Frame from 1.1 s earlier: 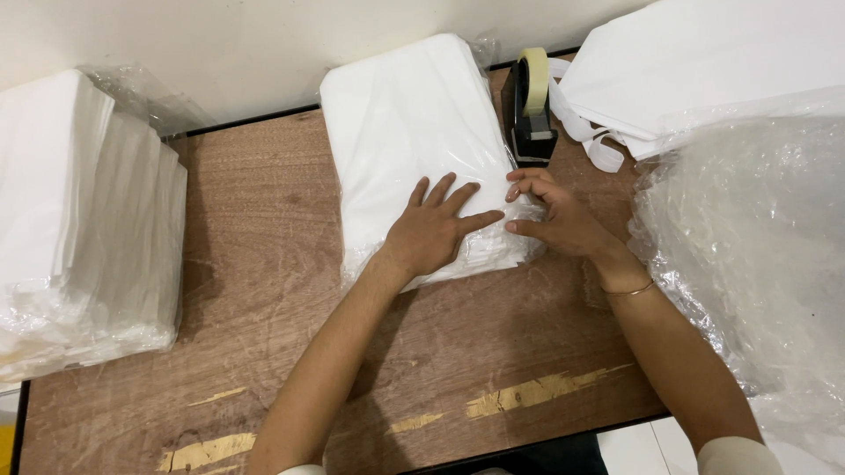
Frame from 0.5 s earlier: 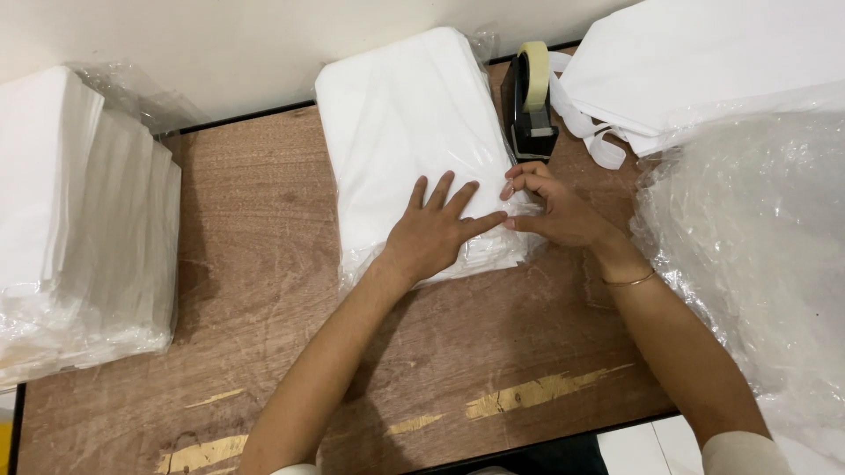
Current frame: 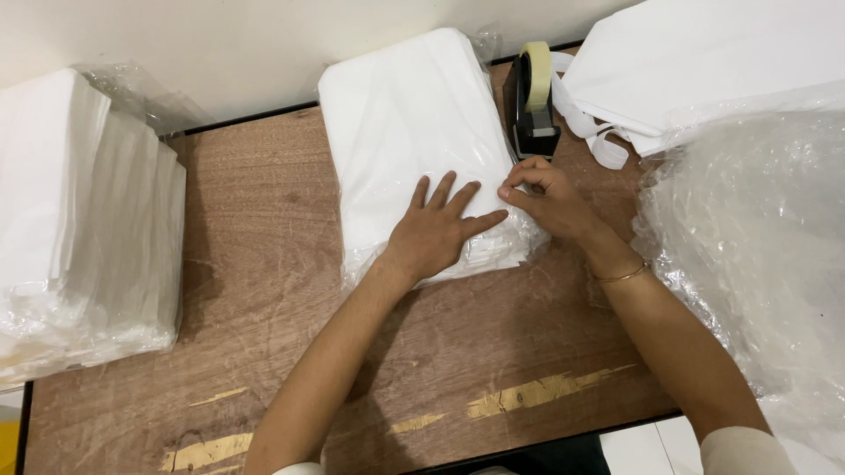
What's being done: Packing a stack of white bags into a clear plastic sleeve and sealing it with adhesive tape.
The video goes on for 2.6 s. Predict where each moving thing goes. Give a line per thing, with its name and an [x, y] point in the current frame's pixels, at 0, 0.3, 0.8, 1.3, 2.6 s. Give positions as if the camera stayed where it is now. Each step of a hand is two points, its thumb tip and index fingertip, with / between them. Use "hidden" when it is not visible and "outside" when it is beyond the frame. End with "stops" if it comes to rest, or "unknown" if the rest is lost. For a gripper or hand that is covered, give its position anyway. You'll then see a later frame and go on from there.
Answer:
left hand: [470, 226]/[500, 214] [469, 226]/[501, 214] [467, 228]/[500, 212] [465, 233]/[499, 214] [362, 250]/[363, 235]
right hand: [501, 193]/[500, 190] [499, 193]/[498, 189] [494, 193]/[517, 184] [474, 249]/[484, 185] [421, 266]/[423, 213]

